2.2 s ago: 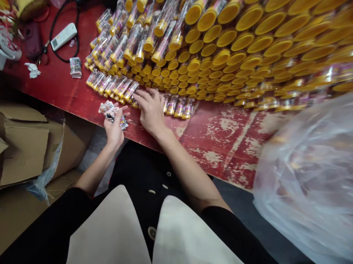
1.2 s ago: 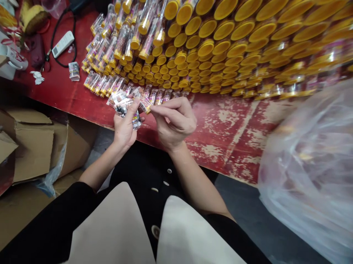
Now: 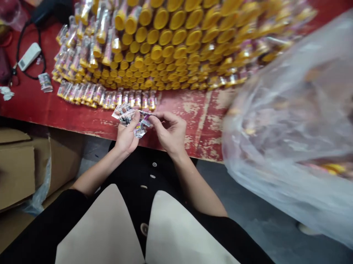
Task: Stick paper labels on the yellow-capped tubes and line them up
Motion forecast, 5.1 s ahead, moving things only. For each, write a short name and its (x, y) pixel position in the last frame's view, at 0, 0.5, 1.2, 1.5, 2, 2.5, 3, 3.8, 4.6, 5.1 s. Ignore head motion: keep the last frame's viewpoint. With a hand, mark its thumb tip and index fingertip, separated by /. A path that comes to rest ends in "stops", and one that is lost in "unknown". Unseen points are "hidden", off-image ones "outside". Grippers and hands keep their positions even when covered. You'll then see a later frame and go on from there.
bunch of printed labels: (129, 120) (235, 126) (235, 115) (211, 109) (185, 114) (175, 115) (182, 121) (188, 124) (187, 131) (182, 130)
yellow-capped clear tube: hidden hidden hidden outside (246, 126) (246, 128) (235, 136) (227, 143) (205, 135) (205, 130)
left hand: (141, 109)/(141, 106) (270, 131)/(243, 118) (271, 125)/(249, 108) (238, 114)/(219, 98) (211, 116)/(196, 115) (196, 106)/(184, 109) (205, 115)/(192, 116) (214, 124)/(196, 123) (211, 137)/(195, 133) (207, 132)/(193, 128)
right hand: (149, 116)/(150, 116) (274, 140)/(259, 138) outside outside (226, 119)/(217, 123) (234, 133)/(243, 117) (226, 142)/(233, 133) (227, 150)/(243, 137) (206, 151)/(212, 132) (207, 142)/(213, 130)

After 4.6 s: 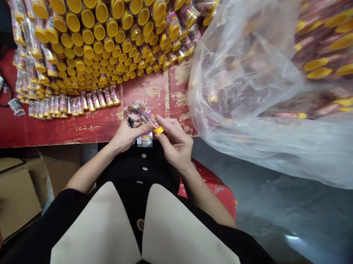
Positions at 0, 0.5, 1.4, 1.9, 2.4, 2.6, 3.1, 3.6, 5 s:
bunch of printed labels: (137, 121) (132, 121) (85, 128) (77, 130) (68, 137) (71, 129) (137, 110) (147, 104) (119, 121)
yellow-capped clear tube: (152, 120) (150, 116) (92, 120) (84, 122) hidden hidden hidden hidden hidden
left hand: (153, 122)/(148, 121) (146, 118)/(144, 117) (89, 121)/(94, 119) (80, 124)/(82, 119) (69, 128)/(71, 124) (78, 120)/(83, 120) (160, 101)/(146, 114) (170, 92)/(159, 108) (140, 123)/(135, 128)
right hand: (157, 135)/(157, 117) (156, 126)/(156, 115) (101, 125)/(94, 119) (92, 125)/(86, 120) (76, 128)/(82, 124) (99, 123)/(104, 119) (205, 92)/(196, 91) (340, 55)/outside (145, 129)/(142, 122)

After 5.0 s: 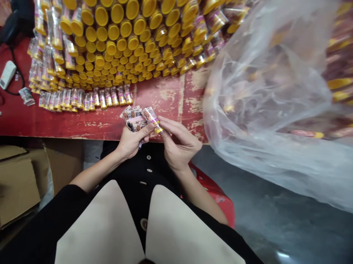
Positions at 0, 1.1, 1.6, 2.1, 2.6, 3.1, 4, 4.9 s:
bunch of printed labels: (134, 120) (146, 111) (147, 104) (128, 108) (131, 112) (134, 118) (92, 132) (150, 114)
yellow-capped clear tube: hidden hidden (197, 118) (181, 116) (167, 123) (155, 127) (97, 98) hidden
left hand: (158, 124)/(148, 128) (165, 107)/(152, 110) (171, 98)/(160, 103) (144, 97)/(139, 106) (147, 105)/(143, 108) (148, 116)/(148, 118) (94, 123)/(96, 119) (180, 112)/(164, 113)

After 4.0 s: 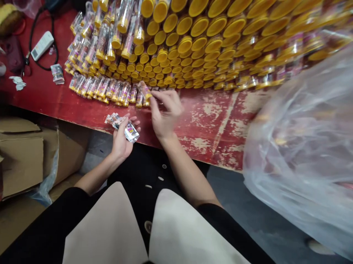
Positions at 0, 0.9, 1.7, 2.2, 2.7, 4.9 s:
bunch of printed labels: (122, 126) (212, 125) (183, 109) (185, 109) (196, 119) (221, 118)
yellow-capped clear tube: hidden hidden (246, 135) (243, 143) (242, 149) hidden
left hand: (129, 116)/(131, 113) (258, 133)/(222, 127) (220, 104)/(198, 105) (215, 108)/(197, 110) (240, 132)/(215, 115) (261, 121)/(227, 115)
right hand: (150, 101)/(146, 97) outside (239, 122)/(224, 120) (228, 148)/(237, 134) (223, 152)/(255, 133) unknown

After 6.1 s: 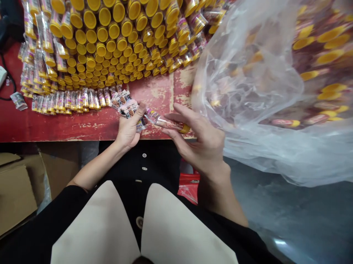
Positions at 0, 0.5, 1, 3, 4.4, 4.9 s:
bunch of printed labels: (127, 108) (129, 109) (123, 114) (144, 105) (124, 111) (122, 113)
yellow-capped clear tube: (172, 125) (170, 124) (146, 118) hidden hidden hidden
left hand: (147, 101)/(140, 104) (153, 108)/(146, 106) (146, 116)/(139, 111) (167, 99)/(151, 101) (141, 103)/(134, 104) (138, 103)/(131, 105)
right hand: (164, 134)/(175, 105) (164, 133)/(176, 104) (153, 132)/(155, 115) unknown

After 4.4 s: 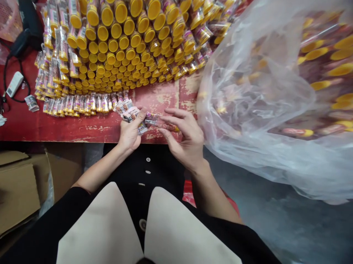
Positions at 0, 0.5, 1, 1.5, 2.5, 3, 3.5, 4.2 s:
bunch of printed labels: (131, 114) (128, 117) (131, 115) (137, 119) (109, 129) (144, 119) (149, 113) (131, 113)
yellow-capped clear tube: (167, 125) (172, 122) (170, 131) (160, 123) (122, 101) hidden hidden hidden
yellow-capped clear tube: hidden hidden hidden hidden hidden hidden (240, 115) (178, 112)
left hand: (148, 107)/(140, 109) (145, 108)/(138, 109) (150, 109)/(141, 109) (159, 122)/(149, 114) (116, 123)/(113, 119) (164, 116)/(156, 113) (168, 108)/(157, 103) (145, 104)/(138, 102)
right hand: (164, 130)/(162, 119) (163, 126)/(166, 114) (167, 137)/(170, 127) (168, 137)/(167, 122) (126, 108)/(120, 104) (295, 46)/(295, 48) (223, 114)/(225, 110) (171, 120)/(167, 109)

